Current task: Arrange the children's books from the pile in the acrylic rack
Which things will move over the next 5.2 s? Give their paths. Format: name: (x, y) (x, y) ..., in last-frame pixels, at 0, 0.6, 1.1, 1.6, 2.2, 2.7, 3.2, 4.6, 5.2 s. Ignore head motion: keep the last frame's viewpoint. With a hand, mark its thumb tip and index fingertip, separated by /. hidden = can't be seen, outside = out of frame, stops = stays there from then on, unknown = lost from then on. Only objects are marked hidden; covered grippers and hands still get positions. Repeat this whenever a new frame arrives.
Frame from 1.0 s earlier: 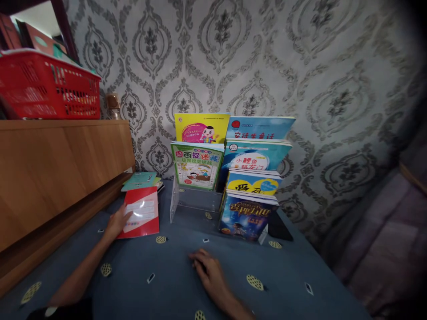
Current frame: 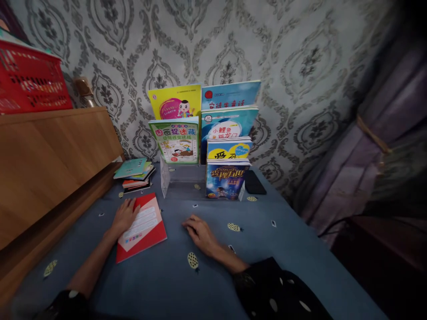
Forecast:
red children's picture book: (141, 226) (154, 246) (180, 246) (181, 246) (181, 246) (183, 228) stops
left hand: (137, 206)/(135, 199) (154, 218)/(153, 207) (175, 214)/(176, 205) (168, 214)/(169, 209) (185, 217)/(188, 209) (198, 216)/(203, 209) (200, 217)/(205, 210) (201, 229)/(208, 226) (202, 249)/(214, 244)
right hand: (189, 226)/(181, 228) (191, 229)/(183, 226) (203, 231)/(197, 224) (204, 231)/(199, 225) (205, 231)/(198, 226) (205, 230)/(198, 225) (205, 229)/(199, 224) (203, 215)/(197, 210) (203, 217)/(196, 210)

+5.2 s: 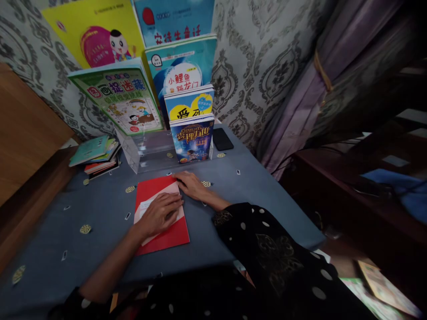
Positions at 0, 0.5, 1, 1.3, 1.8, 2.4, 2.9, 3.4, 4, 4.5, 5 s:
left hand: (177, 210)/(187, 203) (183, 250)/(187, 210) (181, 229)/(185, 197) (181, 225)/(185, 195) (181, 224)/(188, 212) (176, 229)/(186, 218) (144, 182)/(146, 175) (139, 198)/(143, 190) (142, 241)/(153, 227) (182, 230)/(191, 211) (185, 241)/(192, 217)

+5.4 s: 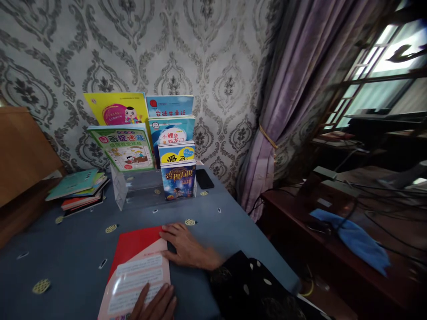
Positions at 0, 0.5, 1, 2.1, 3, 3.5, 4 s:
red children's picture book: (128, 262) (105, 293) (128, 236) (146, 248) (146, 243) stops
right hand: (162, 254)/(158, 235) (167, 265)/(156, 252) (160, 250)/(160, 257) (167, 230)/(161, 229) (167, 231)/(160, 230) (167, 231)/(160, 230) (166, 216)/(159, 210)

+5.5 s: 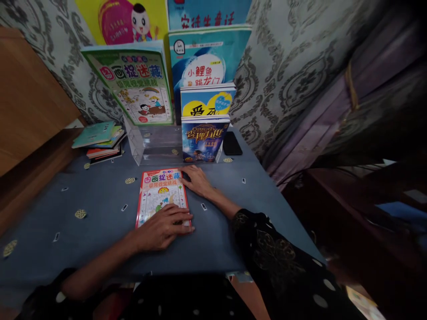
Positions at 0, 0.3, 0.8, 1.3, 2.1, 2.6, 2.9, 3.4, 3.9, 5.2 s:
left hand: (178, 230)/(196, 232) (179, 231)/(196, 234) (179, 229)/(196, 230) (182, 225)/(195, 218) (152, 184)/(154, 173) (148, 181)/(154, 173) (148, 181)/(154, 173) (148, 181)/(155, 173) (149, 181)/(154, 173) (142, 205)/(149, 195)
right hand: (180, 178)/(177, 170) (179, 178)/(176, 171) (180, 178)/(177, 171) (180, 178)/(177, 171) (180, 179)/(178, 171) (156, 198)/(152, 187) (135, 238)/(131, 217) (162, 197)/(162, 181) (167, 191)/(171, 176) (169, 207)/(172, 189)

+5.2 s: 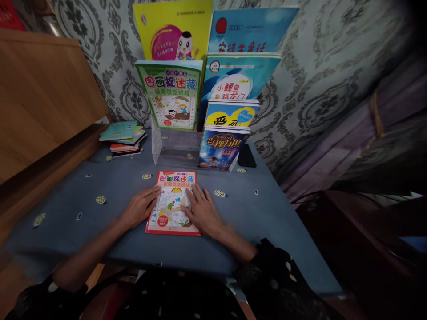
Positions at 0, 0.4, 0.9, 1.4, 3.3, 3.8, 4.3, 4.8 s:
red children's picture book: (174, 201) (174, 201) (174, 201) (174, 201) (178, 188) (182, 193) (174, 194) (176, 197)
left hand: (157, 200)/(163, 192) (150, 231)/(164, 220) (183, 256)/(200, 233) (194, 207)/(204, 198) (158, 161)/(155, 159) (169, 164)/(176, 167) (157, 142)/(169, 155) (150, 188)/(150, 183)
right hand: (182, 206)/(185, 190) (182, 206)/(185, 190) (188, 199)/(186, 189) (199, 189)/(195, 179) (188, 178)/(189, 168) (190, 173)/(193, 164) (190, 152)/(175, 151) (202, 199)/(200, 190)

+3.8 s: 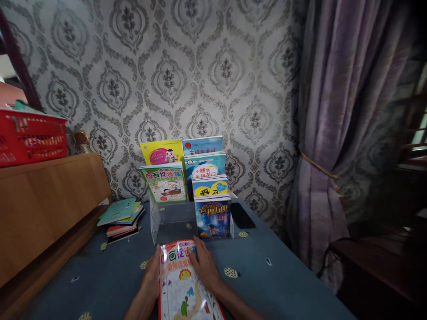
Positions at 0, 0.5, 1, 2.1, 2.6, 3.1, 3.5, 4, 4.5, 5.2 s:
red children's picture book: (185, 283) (175, 286) (178, 290) (162, 174) (163, 176) (163, 178) (165, 182) stops
left hand: (167, 243)/(175, 245) (155, 224)/(166, 236) (148, 282)/(148, 274) (146, 181)/(149, 172) (148, 183)/(151, 177) unknown
right hand: (190, 250)/(192, 237) (183, 231)/(171, 230) (206, 287)/(203, 273) (181, 174)/(177, 175) (180, 175)/(177, 176) (181, 177)/(179, 174) (184, 179)/(180, 171) (183, 180)/(179, 176) stops

